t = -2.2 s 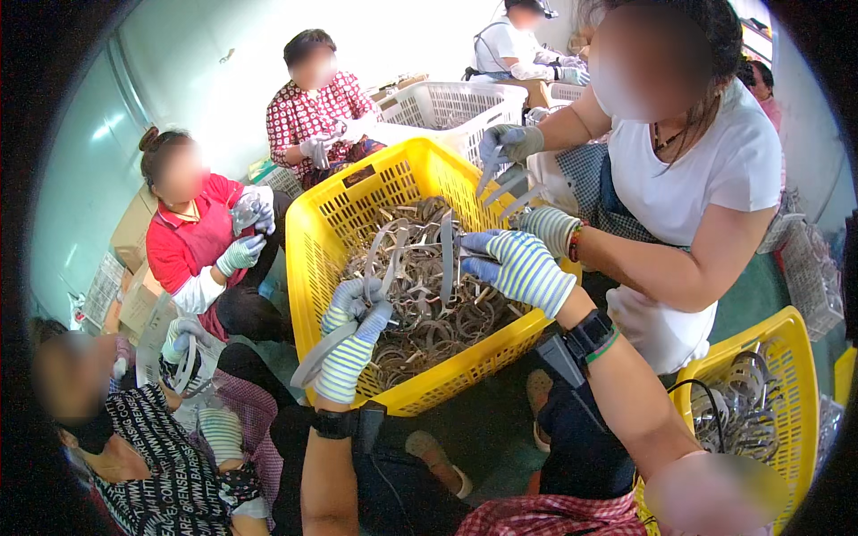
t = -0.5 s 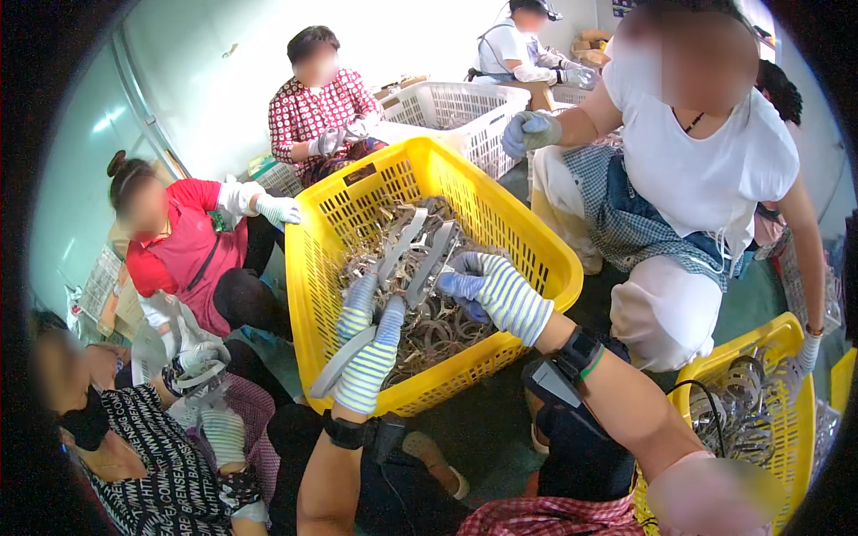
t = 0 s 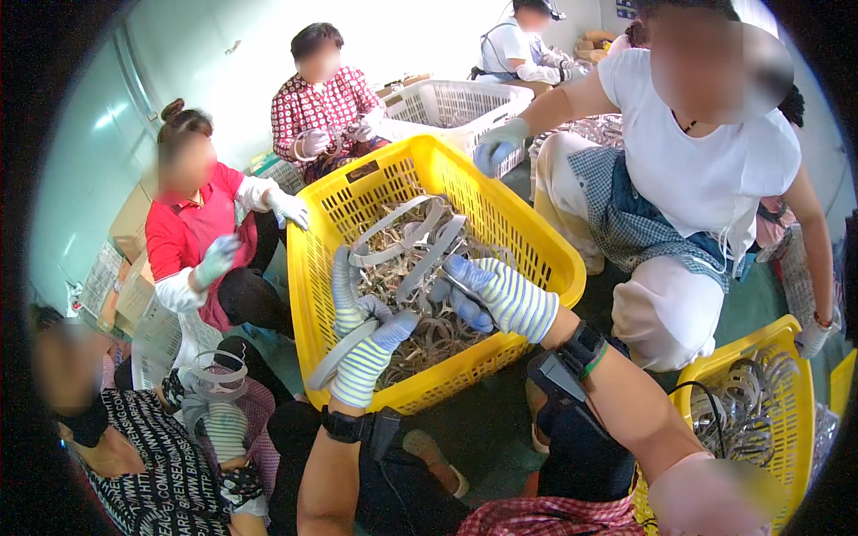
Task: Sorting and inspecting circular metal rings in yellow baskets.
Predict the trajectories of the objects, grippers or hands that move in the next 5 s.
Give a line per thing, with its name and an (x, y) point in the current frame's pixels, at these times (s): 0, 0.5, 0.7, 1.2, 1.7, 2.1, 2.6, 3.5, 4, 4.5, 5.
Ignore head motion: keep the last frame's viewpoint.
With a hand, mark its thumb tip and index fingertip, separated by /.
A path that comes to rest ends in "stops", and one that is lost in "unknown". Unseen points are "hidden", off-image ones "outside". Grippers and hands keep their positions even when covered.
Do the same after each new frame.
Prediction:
metal ring rack assembly: (413, 249) (415, 251) (417, 252) (435, 238) (435, 236) (423, 300) (462, 247) (450, 273) (431, 277) (430, 267) (420, 261)
bunch of flat metal rings: (342, 352) (343, 360) (340, 362) (342, 362) (372, 352) (395, 358) (406, 336) (298, 348) (307, 350) (297, 348) (298, 346)
left hand: (407, 316)/(348, 249) (418, 313)/(343, 254) (413, 308)/(357, 264) (409, 306)/(362, 260) (453, 342)/(454, 334) (472, 384)/(470, 369) (476, 345)/(467, 332) (326, 285)/(338, 269) (359, 289)/(371, 279) (334, 278)/(345, 269) (353, 281)/(364, 271)
right hand: (455, 260)/(443, 301) (447, 272)/(440, 302) (444, 271)/(440, 300) (444, 269)/(440, 273) (447, 270)/(439, 296) (445, 342)/(431, 342) (451, 290)/(434, 278) (472, 292)/(476, 275) (465, 293)/(468, 267) (467, 277)/(464, 258) (464, 272)/(463, 250)

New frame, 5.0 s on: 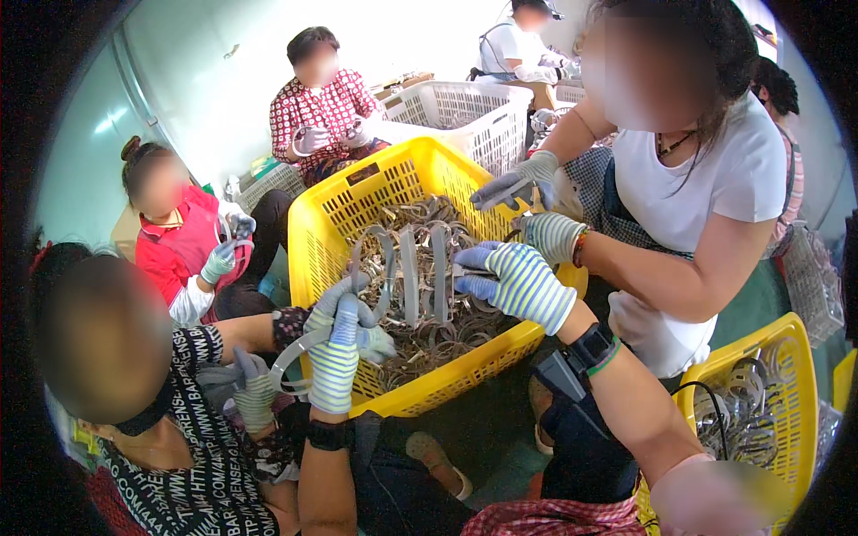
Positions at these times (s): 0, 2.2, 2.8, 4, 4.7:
metal ring rack assembly: (416, 273) (810, 369) hidden hidden hidden
bunch of flat metal rings: (298, 359) hidden hidden (345, 339) (389, 342)
left hand: (349, 295)/(361, 284) (423, 279)/(415, 260) (465, 299)/(459, 286) (385, 305)/(391, 308) (419, 350)/(425, 351)
right hand: (460, 284)/(459, 261) (798, 422)/(806, 399) outside (454, 294)/(458, 294) (479, 299)/(490, 299)

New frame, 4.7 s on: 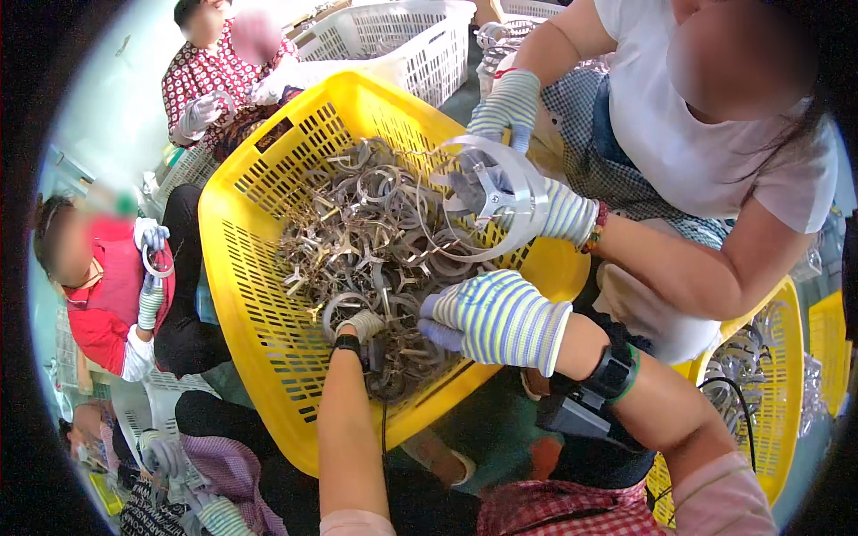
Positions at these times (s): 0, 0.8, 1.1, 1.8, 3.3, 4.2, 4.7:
bunch of flat metal rings: (347, 316) (320, 278) (363, 283) (368, 318) (269, 395) (249, 423) (269, 410)
three-pronged metal ring rack: hidden (417, 299) (434, 290) (413, 288) (403, 343) (417, 352) (405, 332)
left hand: (381, 319)/(389, 317) (392, 269)/(400, 256) (405, 297)/(407, 289) (393, 352)/(385, 340) (293, 370)/(312, 362) (236, 406)/(245, 387) (247, 391)/(260, 381)
right hand: (447, 318)/(462, 310) (453, 313)/(456, 295) (454, 288)/(455, 278) (441, 274)/(442, 267) (385, 351)/(384, 327) (413, 373)/(380, 332) (424, 351)/(420, 320)

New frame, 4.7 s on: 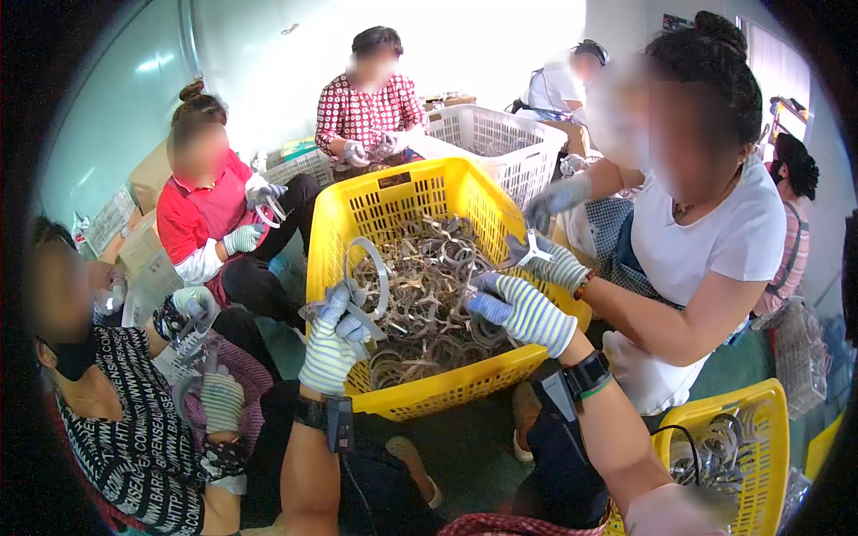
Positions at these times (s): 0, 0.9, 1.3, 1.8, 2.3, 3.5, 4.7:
bunch of flat metal rings: (342, 311) (346, 311) (338, 308) (337, 310) (355, 314) (338, 340) (353, 338)
three-pronged metal ring rack: (463, 295) (452, 298) (453, 299) (452, 274) (453, 268) (443, 270) (434, 289)
left hand: (337, 290)/(352, 288) (377, 319)/(383, 316) (372, 321)/(380, 320) (395, 321)/(397, 311) (414, 331)/(417, 312) (396, 309)/(388, 289) (435, 349)/(396, 275)
right hand: (471, 305)/(471, 296) (482, 308)/(476, 290) (480, 308)/(475, 288) (494, 281)/(495, 257) (492, 280)/(493, 257) (463, 310)/(467, 311) (457, 318)/(470, 338)

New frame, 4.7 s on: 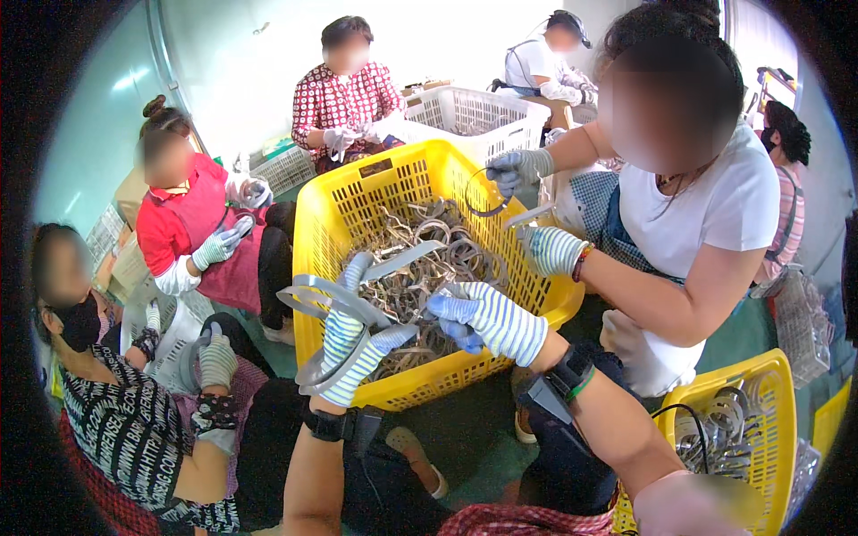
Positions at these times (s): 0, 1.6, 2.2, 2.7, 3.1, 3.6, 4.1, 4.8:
bunch of flat metal rings: (331, 328) (328, 315) (330, 319) (327, 316) (352, 330) (331, 317) (292, 311) (287, 316)
three-pronged metal ring rack: (408, 272) (426, 267) (417, 266) (425, 266) (442, 268) (466, 265) (449, 269) (432, 292)
left hand: (414, 333)/(369, 261) (395, 306)/(380, 284) (404, 311)/(377, 272) (402, 306)/(387, 285) (413, 319)/(420, 337) (394, 308)/(398, 294) (330, 286)/(338, 290) (323, 283)/(332, 283)
right hand: (433, 300)/(448, 319) (431, 286)/(431, 305) (443, 274)/(426, 317) (443, 271)/(433, 307) (424, 295)/(411, 291) (438, 275)/(426, 266) (432, 291)/(423, 292) (450, 300)/(449, 280)

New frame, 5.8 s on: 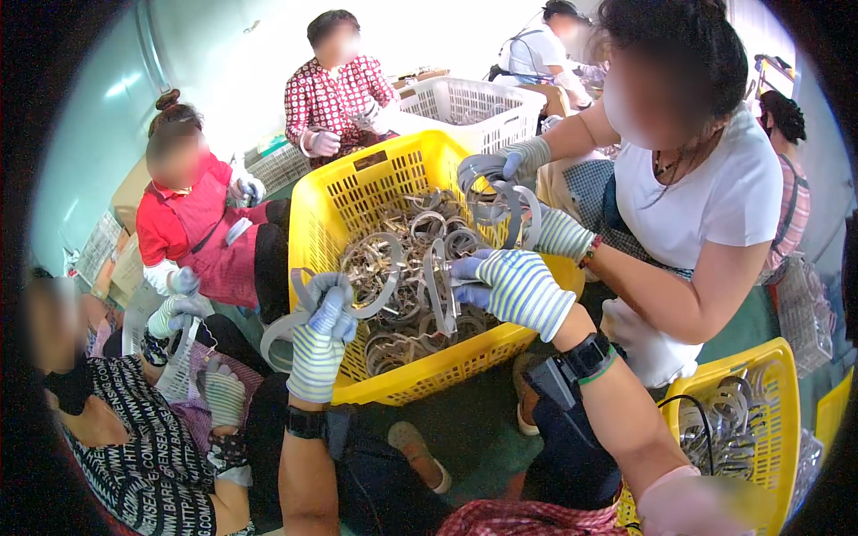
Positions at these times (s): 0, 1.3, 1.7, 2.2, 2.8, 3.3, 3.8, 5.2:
bunch of flat metal rings: (295, 324) (301, 315) (324, 326) (319, 324) (322, 325) (315, 329) stops
three-pronged metal ring rack: (440, 287) (424, 243) (414, 259) (422, 266) (406, 262) (411, 258) (408, 266) (414, 266)
left hand: (333, 290)/(337, 280) (336, 288)/(330, 258) (379, 298)/(371, 274) (385, 307)/(377, 288) (383, 299)/(348, 256) (381, 301)/(350, 264) (386, 303)/(363, 272) (382, 304)/(362, 282)
right hand: (463, 293)/(458, 268) (463, 257)/(454, 281) (457, 266)/(447, 298) (458, 269)/(448, 300) (445, 275)/(443, 287) (451, 268)/(451, 289) (433, 295)/(439, 294) (445, 280)/(441, 310)

